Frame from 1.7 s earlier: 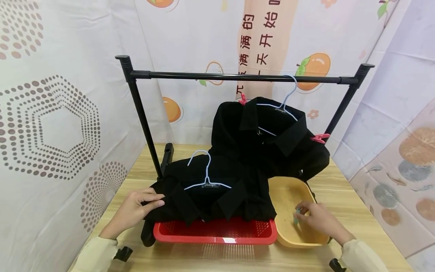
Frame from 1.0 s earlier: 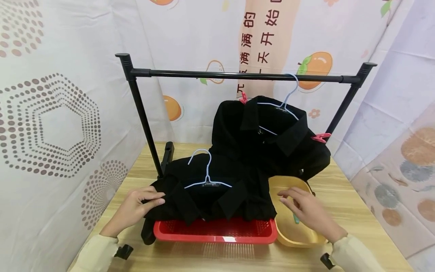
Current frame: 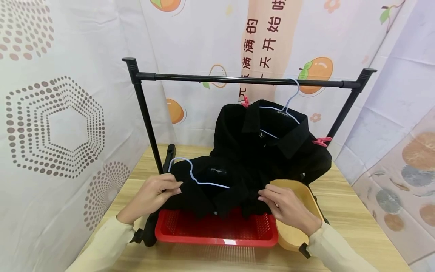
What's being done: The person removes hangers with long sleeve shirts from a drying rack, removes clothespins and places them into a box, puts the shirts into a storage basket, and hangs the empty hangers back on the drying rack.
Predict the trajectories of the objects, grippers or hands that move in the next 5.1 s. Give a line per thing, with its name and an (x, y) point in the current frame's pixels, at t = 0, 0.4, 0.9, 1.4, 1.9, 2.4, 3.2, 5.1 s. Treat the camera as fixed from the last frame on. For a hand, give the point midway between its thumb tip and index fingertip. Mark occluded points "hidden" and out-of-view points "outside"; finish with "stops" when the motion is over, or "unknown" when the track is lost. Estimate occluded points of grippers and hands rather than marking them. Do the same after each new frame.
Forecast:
black long sleeve shirt: (216, 189) (216, 185) (218, 182) (217, 182) (215, 187) (214, 183) (215, 179) (213, 184)
light blue wire hanger: (199, 182) (197, 180) (194, 177) (185, 172) (187, 175) (182, 171) (187, 173) (200, 173)
left hand: (179, 191) (177, 189) (175, 184) (163, 183) (165, 183) (156, 180) (162, 182) (175, 183)
right hand: (259, 201) (258, 196) (262, 192) (268, 188) (256, 188) (261, 182) (259, 187) (238, 196)

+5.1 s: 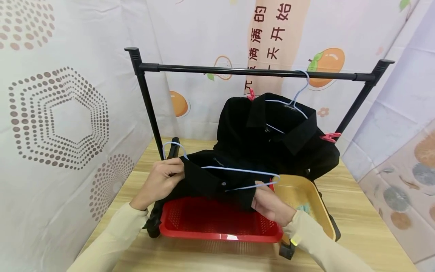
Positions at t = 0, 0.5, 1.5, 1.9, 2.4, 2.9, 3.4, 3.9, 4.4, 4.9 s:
light blue wire hanger: (204, 168) (204, 168) (204, 171) (205, 171) (216, 169) (230, 163) (239, 162) (247, 164) (256, 159) (262, 150)
left hand: (179, 177) (180, 177) (181, 177) (184, 177) (187, 178) (182, 180) (182, 183) (182, 188) (182, 198) (182, 202)
right hand: (242, 192) (243, 195) (252, 186) (257, 183) (271, 181) (286, 176) (296, 176) (304, 177) (313, 177) (317, 176)

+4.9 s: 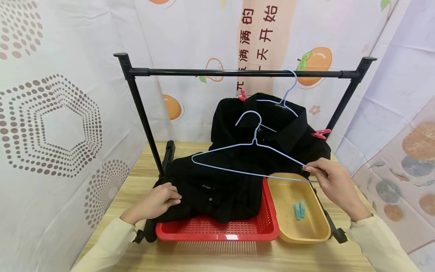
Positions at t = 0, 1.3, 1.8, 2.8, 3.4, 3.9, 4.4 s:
light blue wire hanger: (254, 150) (263, 137) (289, 123) (376, 116) (381, 116) (385, 116) (353, 101)
left hand: (177, 204) (160, 200) stops
right hand: (308, 172) (316, 164) (341, 156) (415, 163) unknown

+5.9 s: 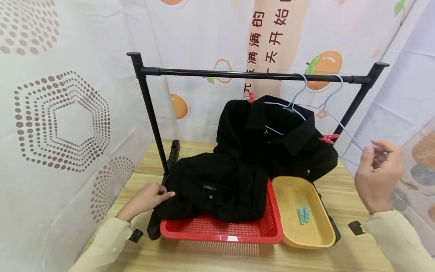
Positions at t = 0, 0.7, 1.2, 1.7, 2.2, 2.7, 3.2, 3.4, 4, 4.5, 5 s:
left hand: (165, 199) (162, 199) (163, 198) (162, 193) (163, 196) (169, 206) (161, 175) (168, 160) (198, 192) (185, 162) (187, 164)
right hand: (372, 144) (273, 176) (265, 178) (265, 177) (265, 175) (265, 176) (265, 168) (262, 158) (242, 190) (247, 165) (244, 168)

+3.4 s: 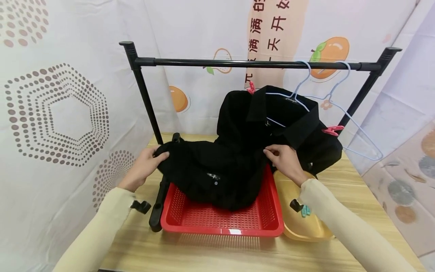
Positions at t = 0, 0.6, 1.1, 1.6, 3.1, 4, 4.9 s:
black long sleeve shirt: (216, 174) (221, 177) (220, 176) (220, 176) (220, 179) (220, 178) (220, 197)
left hand: (167, 155) (198, 186) (185, 156) (187, 158) (189, 161) (185, 150) (184, 208)
right hand: (263, 151) (243, 184) (248, 158) (245, 161) (249, 169) (248, 156) (262, 216)

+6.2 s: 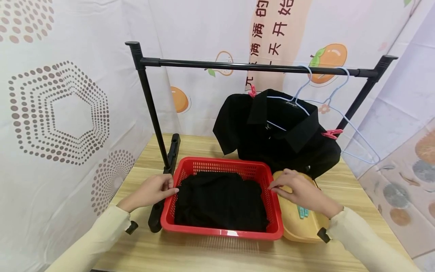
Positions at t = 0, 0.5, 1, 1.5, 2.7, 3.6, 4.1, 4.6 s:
black long sleeve shirt: (277, 134) (277, 134) (277, 134) (277, 134) (277, 134) (276, 134) (279, 134) (267, 138)
light blue wire hanger: (294, 100) (294, 100) (294, 100) (294, 100) (294, 100) (292, 100) (291, 95) (268, 106)
red clothespin: (252, 91) (252, 91) (252, 91) (252, 91) (252, 91) (252, 90) (248, 88) (219, 104)
left hand: (171, 193) (166, 197) stops
right hand: (272, 194) (297, 170) (311, 161) (320, 156) (338, 141) (332, 147) (343, 143) (332, 144)

